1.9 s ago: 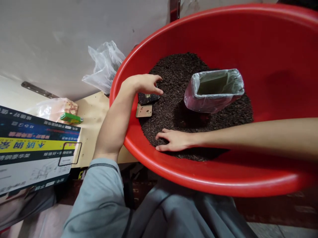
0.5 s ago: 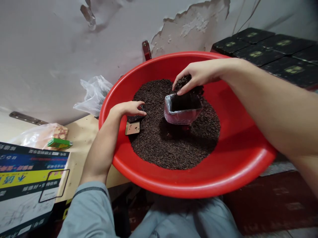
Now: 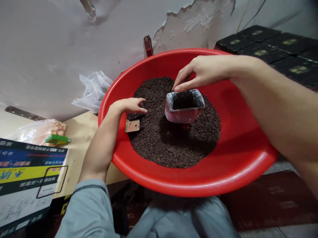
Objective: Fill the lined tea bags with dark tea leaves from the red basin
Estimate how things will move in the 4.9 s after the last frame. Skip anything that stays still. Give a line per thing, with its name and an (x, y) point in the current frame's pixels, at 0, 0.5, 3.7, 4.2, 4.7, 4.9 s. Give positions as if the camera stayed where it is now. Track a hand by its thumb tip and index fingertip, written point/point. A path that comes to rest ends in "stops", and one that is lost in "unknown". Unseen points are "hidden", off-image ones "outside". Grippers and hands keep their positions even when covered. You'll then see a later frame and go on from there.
handful of dark tea leaves: (184, 101) hidden (200, 85) (176, 121) (159, 144) (155, 150)

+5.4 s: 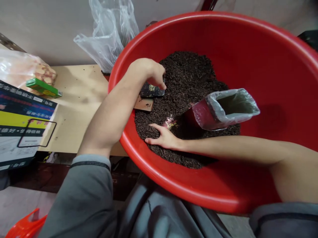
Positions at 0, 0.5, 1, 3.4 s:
handful of dark tea leaves: (154, 134) (189, 118) (271, 81) (152, 125)
left hand: (171, 94)/(165, 75) (162, 90)/(161, 78) (165, 89)/(163, 75) (166, 87)/(165, 73)

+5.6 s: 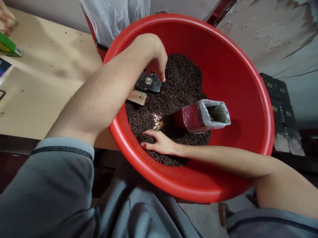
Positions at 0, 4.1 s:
handful of dark tea leaves: (148, 139) (219, 112)
right hand: (140, 144)/(138, 136) (300, 72)/(235, 84)

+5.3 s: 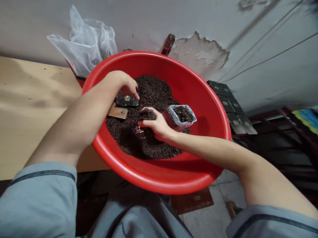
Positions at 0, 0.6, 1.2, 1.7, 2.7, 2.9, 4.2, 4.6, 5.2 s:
red rectangular tea tin: (177, 118) (186, 122) (180, 128) (171, 128) (163, 125) (173, 124) (169, 127) (178, 128) (178, 128)
clear plastic liner bag: (182, 115) (182, 115) (182, 115) (182, 115) (182, 115) (177, 119) (169, 121) (181, 124) (181, 124)
handful of dark tea leaves: (148, 117) (195, 105) (187, 113) (177, 114) (166, 119) (177, 118) (184, 121) (200, 121) (200, 121)
left hand: (146, 101)/(141, 91) (189, 133)/(173, 93) (177, 130)/(182, 91) (162, 131)/(175, 94) (151, 119)/(159, 92) (166, 127)/(170, 100) (156, 134)/(160, 109) (142, 126)/(152, 112) (135, 157)/(138, 142)
right hand: (139, 124)/(142, 113) (182, 107)/(185, 104) (185, 115)/(185, 103) (175, 123)/(177, 99) (164, 131)/(161, 103) (196, 104)/(191, 83) (166, 134)/(162, 110) (168, 138)/(165, 111) (192, 113)/(192, 89)

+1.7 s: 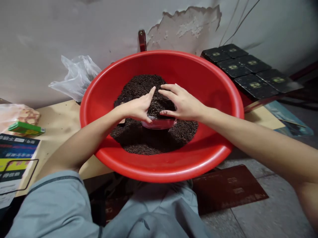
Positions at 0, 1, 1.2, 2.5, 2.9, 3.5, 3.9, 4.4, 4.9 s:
red rectangular tea tin: (159, 120) (151, 119) (159, 116) (156, 119) (162, 118) stops
clear plastic liner bag: (158, 119) (158, 119) (159, 110) (154, 114) (165, 113) stops
handful of dark tea leaves: (160, 104) (151, 113) (159, 109) (159, 110) (165, 105) (165, 105) (154, 124) (178, 101) (177, 105)
left hand: (153, 125)/(156, 86) (140, 117)/(143, 90) (154, 120)/(157, 93) (153, 129)/(154, 105) (139, 125)/(147, 110) (141, 156)/(143, 141) (129, 141)/(137, 134) (155, 109)/(167, 102) (153, 110)/(156, 101)
right hand: (161, 114)/(156, 91) (152, 125)/(144, 100) (171, 89)/(164, 70) (155, 127)/(146, 106) (160, 130)/(147, 106) (170, 98)/(162, 76) (172, 94)/(163, 76) (179, 82)/(170, 73) (166, 106)/(163, 104)

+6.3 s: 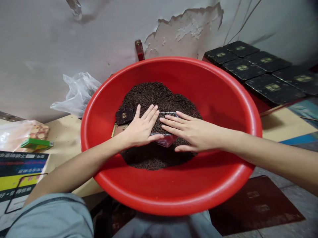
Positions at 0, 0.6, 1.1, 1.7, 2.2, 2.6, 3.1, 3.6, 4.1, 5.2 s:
red rectangular tea tin: (165, 136) (165, 136) (165, 136) (165, 136) (165, 136) (165, 136) (165, 136) (162, 134) (165, 150) (164, 145)
clear plastic liner bag: (165, 131) (165, 131) (165, 131) (160, 126) (162, 118) (163, 118) (157, 123) (156, 127) (154, 143) (161, 139)
left hand: (163, 136)/(162, 110) (166, 136)/(163, 111) (163, 130)/(164, 114) (154, 120)/(149, 123) (133, 112)/(137, 99) (149, 129)/(150, 118) (156, 125)/(161, 120) (146, 136)/(160, 114) (162, 125)/(177, 111) (156, 144)/(161, 125)
right hand: (173, 146)/(160, 127) (177, 137)/(165, 124) (175, 146)/(161, 131) (168, 124)/(170, 123) (188, 102)/(196, 93) (176, 130)/(165, 115) (157, 121)/(156, 122) (155, 129)/(157, 126) (153, 147)/(159, 142) (150, 131)/(148, 129)

